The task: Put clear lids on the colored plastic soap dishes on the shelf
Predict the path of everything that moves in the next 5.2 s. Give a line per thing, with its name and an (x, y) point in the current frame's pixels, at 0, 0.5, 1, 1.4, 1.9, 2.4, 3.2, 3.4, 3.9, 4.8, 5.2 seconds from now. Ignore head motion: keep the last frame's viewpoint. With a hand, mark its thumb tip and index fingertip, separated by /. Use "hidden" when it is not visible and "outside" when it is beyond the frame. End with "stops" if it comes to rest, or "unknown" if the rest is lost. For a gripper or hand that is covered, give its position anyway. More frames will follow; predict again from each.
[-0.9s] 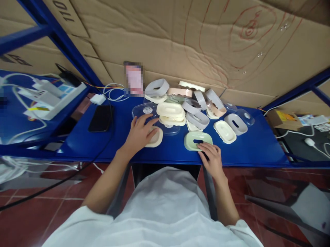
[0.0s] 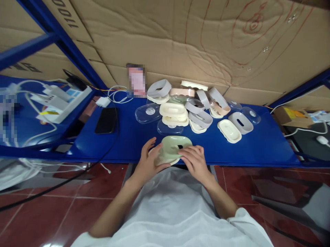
green soap dish: (176, 146) (172, 148) (171, 148) (177, 147) (179, 146) (179, 146) (134, 121) stops
clear lid with sticker: (148, 113) (148, 113) (147, 114) (146, 124) (179, 144) (179, 144) (134, 118) stops
cream soap dish base: (229, 130) (229, 130) (229, 130) (229, 130) (229, 130) (229, 130) (204, 145) (187, 147) (177, 154) hidden hidden
gray soap dish: (199, 115) (199, 115) (199, 115) (199, 115) (199, 115) (199, 115) (199, 115) (199, 115) (202, 125) (162, 150) (151, 150)
left hand: (169, 163)/(162, 143) (169, 162)/(172, 149) (152, 129)/(153, 116) (144, 135)/(143, 124) (174, 158)/(178, 145) (174, 157)/(179, 147) (141, 134)/(137, 121) (175, 158)/(180, 149) (171, 163)/(175, 151) (157, 160)/(159, 155) (144, 161)/(147, 156)
right hand: (182, 158)/(176, 155) (176, 162)/(170, 157) (178, 158)/(171, 154) (183, 159)/(177, 151) (187, 156)/(183, 144) (188, 156)/(183, 146) (213, 156)/(210, 150) (201, 156)/(195, 149) (208, 136)/(206, 130) (177, 140)/(169, 135) (175, 141)/(173, 131)

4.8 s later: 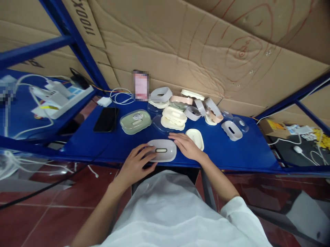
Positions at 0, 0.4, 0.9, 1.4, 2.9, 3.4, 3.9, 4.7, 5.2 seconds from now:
gray soap dish: (161, 150) (150, 150) (153, 150) (151, 151) (146, 142) (137, 137) stops
clear lid with sticker: (163, 125) (170, 135) (176, 137) (176, 137) (146, 140) (138, 135) stops
cream soap dish base: (195, 139) (195, 139) (195, 139) (195, 139) (195, 139) (171, 147) (174, 147) hidden hidden
gray soap dish: (192, 113) (192, 113) (192, 113) (192, 113) (192, 113) (192, 113) (190, 136) (172, 146) (173, 147)
left hand: (155, 161)/(158, 156) (142, 161)/(146, 156) (149, 161)/(151, 156) (146, 162)/(149, 152) (143, 153)/(138, 137) (166, 159)/(173, 154) (169, 159)/(169, 140) (167, 157)/(167, 149) (166, 157)/(167, 152)
right hand: (175, 141)/(168, 137) (173, 143)/(172, 134) (170, 158)/(166, 145) (162, 161)/(158, 151) (173, 149)/(169, 139) (190, 134)/(185, 125) (184, 146)/(185, 135) (176, 160)/(173, 153) (193, 141)/(186, 135)

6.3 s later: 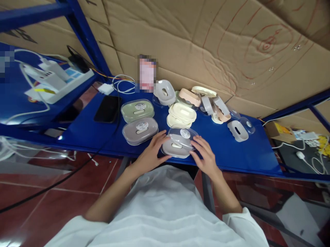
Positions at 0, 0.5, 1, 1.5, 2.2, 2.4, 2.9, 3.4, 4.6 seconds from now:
gray soap dish: (176, 146) (177, 146) (179, 146) (221, 146) (247, 150) stops
clear lid with sticker: (183, 137) (179, 144) (180, 144) (223, 144) (248, 148) stops
gray soap dish: (238, 130) (238, 130) (238, 130) (238, 130) (239, 128) (233, 130) (228, 127) (232, 129) (232, 129)
gray soap dish: (207, 105) (207, 105) (207, 105) (207, 105) (207, 105) (207, 105) (207, 105) (206, 105) (203, 117)
left hand: (169, 155)/(170, 139) (169, 155)/(171, 141) (169, 154)/(170, 142) (169, 151)/(171, 137) (169, 149)/(172, 144) stops
right hand: (192, 152)/(190, 141) (183, 159)/(178, 151) (183, 158)/(177, 152) (221, 158)/(224, 149) (224, 126)/(231, 123) (219, 126)/(225, 125) (224, 120)/(223, 121) (203, 114)/(205, 107) (199, 124)/(203, 111)

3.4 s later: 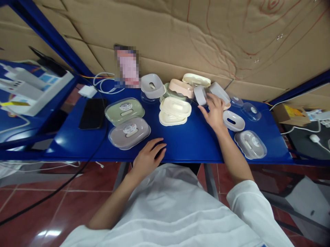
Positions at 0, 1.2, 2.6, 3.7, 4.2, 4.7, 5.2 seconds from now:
gray soap dish: (200, 95) (198, 110) (180, 139) (174, 137) (171, 144) (171, 140) (156, 138)
pink soap dish: (181, 88) (181, 88) (181, 88) (172, 83) (178, 134) (195, 120) (199, 128)
cream soap dish base: (176, 107) (176, 107) (176, 107) (176, 107) (176, 107) (176, 107) (174, 116)
left hand: (164, 150)/(167, 145) (164, 151)/(168, 146) (174, 150)/(176, 147) (170, 149)/(173, 142) (169, 147)/(171, 135) (166, 151)/(168, 147) (154, 154)/(152, 150)
right hand: (199, 106)/(201, 98) (195, 118)/(198, 102) (195, 107)/(197, 95) (177, 93)/(177, 89) (178, 147)/(172, 140) (198, 129)/(193, 119) (177, 132)/(171, 131)

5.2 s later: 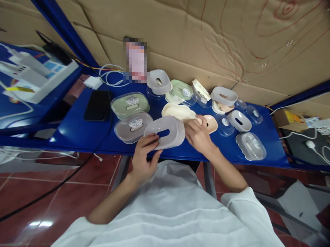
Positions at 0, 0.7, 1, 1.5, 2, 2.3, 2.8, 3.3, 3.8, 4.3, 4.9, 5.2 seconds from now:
gray soap dish: (164, 133) (174, 143) (175, 143) (182, 147) (181, 147) (184, 149) (281, 139) (267, 138) stops
pink soap dish: (207, 124) (207, 124) (207, 124) (207, 124) (207, 124) (207, 124) (206, 126) (185, 145) (169, 143) (179, 140) (177, 139) (180, 136)
clear lid with sticker: (225, 125) (225, 125) (225, 124) (207, 141) (182, 144) (184, 147) (283, 137) (269, 136) stops
cream soap dish base: (170, 111) (170, 111) (170, 111) (170, 111) (170, 111) (170, 111) (170, 111) (170, 111) (180, 129) hidden hidden hidden
clear lid with sticker: (203, 100) (203, 100) (203, 100) (203, 100) (203, 100) (203, 100) (203, 100) (203, 100) (203, 100) (203, 100) (202, 101) (199, 114)
left hand: (160, 149)/(158, 145) (169, 156)/(174, 153) (167, 156)/(172, 151) (175, 159)/(175, 141) (175, 158)/(175, 137) (176, 160)/(177, 139) (199, 149)/(208, 136) (176, 156)/(178, 154) (158, 156)/(159, 153) (172, 153)/(174, 149) (170, 149)/(173, 145) (172, 147)/(175, 143)
right hand: (182, 129)/(175, 128) (183, 155)/(177, 149) (217, 130)/(222, 119) (207, 150)/(210, 137) (184, 159)/(179, 151) (185, 160)/(184, 145) (271, 142)/(293, 137) (230, 141)/(226, 129) (189, 146)/(182, 143) (186, 154)/(182, 143) (200, 101)/(202, 96) (203, 117)/(201, 116)

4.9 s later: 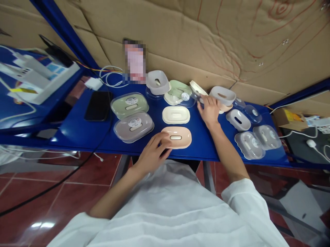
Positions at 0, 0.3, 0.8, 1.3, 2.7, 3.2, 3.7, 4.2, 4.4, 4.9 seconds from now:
pink soap dish: (176, 137) (178, 135) (180, 137) (179, 137) (167, 114) stops
clear lid with sticker: (201, 100) (198, 113) (181, 134) (180, 135) (168, 111) stops
cream soap dish base: (176, 115) (176, 115) (176, 115) (176, 115) (182, 137) (181, 136) (176, 137) stops
cream soap dish base: (199, 89) (199, 89) (199, 89) (199, 89) (199, 89) (202, 95) (203, 128) stops
clear lid with sticker: (184, 97) (184, 97) (184, 97) (184, 97) (184, 97) (184, 97) (184, 97) (193, 105) (200, 111) (195, 111)
green soap dish: (179, 90) (179, 90) (179, 90) (179, 90) (179, 90) (179, 90) (179, 90) (179, 90) (179, 90) (187, 92)
left hand: (169, 148)/(172, 143) (171, 145)/(174, 142) (173, 149)/(171, 126) (171, 148)/(171, 131) (173, 146)/(175, 144) (173, 146)/(175, 143) (169, 146)/(169, 145) (168, 147)/(170, 145) (169, 147)/(171, 145) (168, 148)/(172, 141)
right hand: (199, 101)/(201, 95) (202, 116)/(200, 115) (183, 148)/(172, 147) (181, 152)/(168, 152) (189, 112)/(187, 101) (202, 106)/(200, 102) (203, 131)/(199, 124) (193, 113)/(196, 99) (202, 117)/(204, 109) (191, 100)/(190, 97)

